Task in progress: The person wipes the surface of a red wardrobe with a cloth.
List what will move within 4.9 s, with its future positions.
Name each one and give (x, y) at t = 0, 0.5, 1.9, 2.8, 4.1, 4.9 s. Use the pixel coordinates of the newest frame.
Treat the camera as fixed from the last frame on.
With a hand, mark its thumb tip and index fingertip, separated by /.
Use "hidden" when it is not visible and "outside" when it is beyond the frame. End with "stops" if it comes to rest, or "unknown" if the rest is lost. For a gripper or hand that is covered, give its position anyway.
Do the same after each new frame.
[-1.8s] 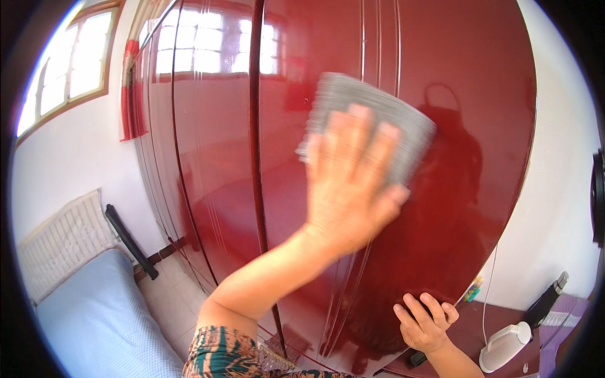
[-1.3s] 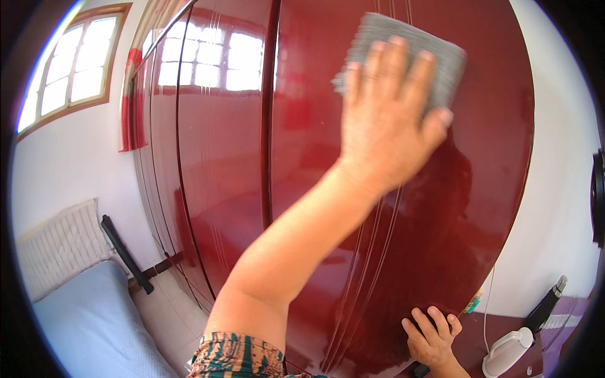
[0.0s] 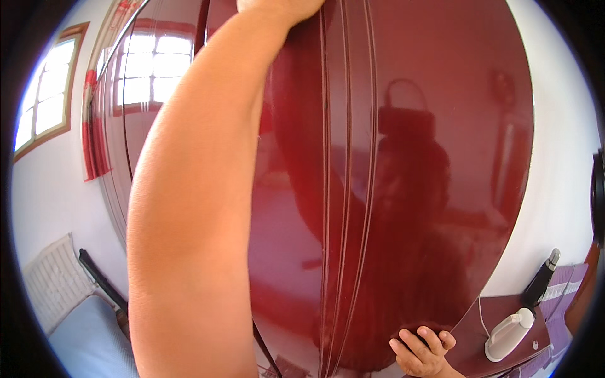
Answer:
grey cleaning cloth: hidden hidden (344, 361) outside (303, 376) (303, 364)
left hand: outside (344, 107)/(304, 34) (361, 375)/(351, 360) outside (305, 372)/(302, 371) (309, 360)/(299, 357)
right hand: (401, 352)/(394, 340) (403, 344)/(396, 338) (408, 362)/(404, 325) (405, 353)/(404, 323) (406, 343)/(407, 323) (407, 336)/(405, 324)

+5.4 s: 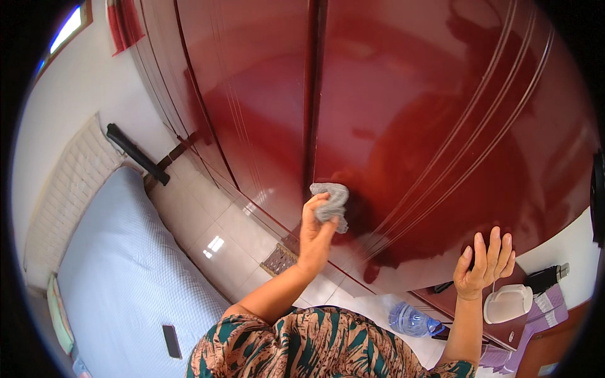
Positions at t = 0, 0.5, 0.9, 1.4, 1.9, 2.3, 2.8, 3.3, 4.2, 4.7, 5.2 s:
grey cleaning cloth: (330, 205) (309, 185) (234, 139) (276, 183) (297, 201) (244, 166) (287, 161) (272, 129) (319, 87) (220, 54) (342, 1)
left hand: (334, 218)/(326, 198) (324, 212)/(311, 178) (239, 139)/(226, 137) (286, 182)/(267, 180) (303, 195)/(287, 198) (251, 164)/(245, 172) (297, 184)/(290, 158) (284, 155)/(278, 126) (323, 131)/(333, 92) (243, 63)/(222, 40) (348, 60)/outside
right hand: (473, 248)/(480, 233) (417, 211)/(441, 188) (424, 203)/(451, 185) (421, 202)/(451, 183) unknown

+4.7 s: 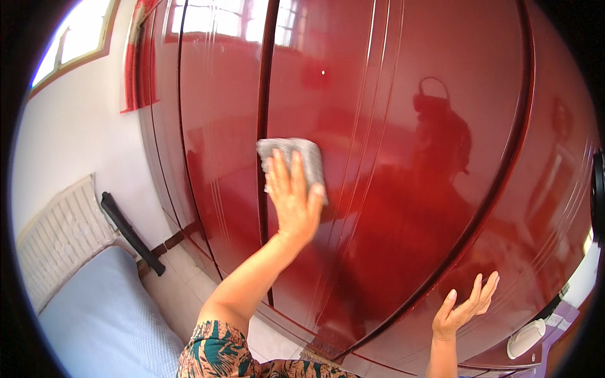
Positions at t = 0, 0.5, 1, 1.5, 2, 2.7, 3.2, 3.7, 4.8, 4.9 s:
grey cleaning cloth: (293, 170) (466, 161) (287, 81) outside (499, 16) (335, 73) (313, 214) hidden (396, 238) (396, 237)
left hand: (320, 187)/(297, 154) (460, 215)/(492, 171) (313, 102)/(296, 64) outside (528, 63)/(522, 19) (348, 60)/(339, 22) (321, 208)/(314, 178) (335, 217)/(341, 196) (379, 238)/(393, 219) (380, 240)/(395, 219)
right hand: (459, 291)/(484, 275) (457, 283)/(487, 271) (456, 285)/(485, 275) (452, 288)/(482, 277) (451, 287)/(481, 276) (450, 283)/(485, 270) (451, 274)/(487, 260) (463, 271)/(493, 264) (493, 278)/(514, 272) (493, 277)/(514, 272)

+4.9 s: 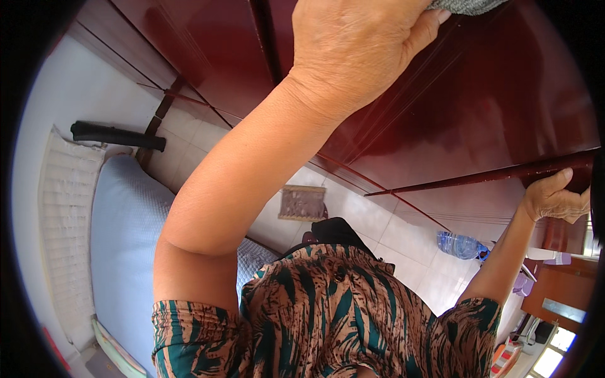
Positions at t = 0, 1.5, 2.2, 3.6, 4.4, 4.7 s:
grey cleaning cloth: (463, 6) (286, 107) (305, 137) (229, 97) (222, 67) (287, 92)
left hand: (424, 7)/outside (299, 105)/(275, 107) (287, 125)/(308, 120) (227, 83)/(230, 93) (267, 70)/(218, 62) (344, 115)/(289, 83)

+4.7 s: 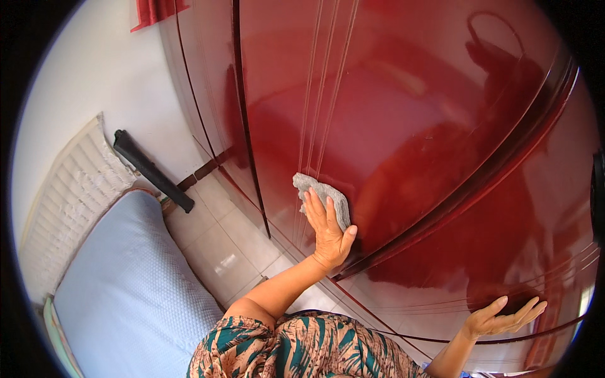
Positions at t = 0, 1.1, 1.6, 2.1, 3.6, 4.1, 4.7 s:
grey cleaning cloth: (322, 200) (377, 200) (275, 118) (412, 230) (470, 15) outside hidden
left hand: (355, 225)/(326, 195) (385, 240)/(397, 212) (294, 129)/(269, 105) (397, 256)/(426, 251) (468, 90)/(506, 34) (474, 33)/outside unknown
right hand: (511, 296)/(537, 295) (510, 296)/(537, 294) (492, 300)/(519, 296) (478, 284)/(508, 285) (469, 292)/(499, 294) (471, 295)/(501, 298) (471, 292)/(505, 294)

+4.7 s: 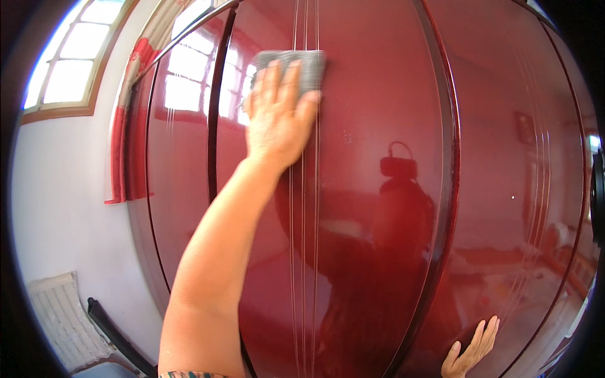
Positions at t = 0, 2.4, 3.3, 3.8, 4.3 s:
grey cleaning cloth: (286, 80) hidden (266, 251) (240, 249) (244, 252)
left hand: (315, 96)/(294, 63) (291, 255)/(277, 212) (280, 285)/(269, 245) (248, 270)/(232, 232) (266, 275)/(248, 240)
right hand: (458, 341)/(484, 319) (502, 336)/(525, 311) (493, 300)/(520, 264) (478, 271)/(501, 233) (482, 283)/(503, 250)

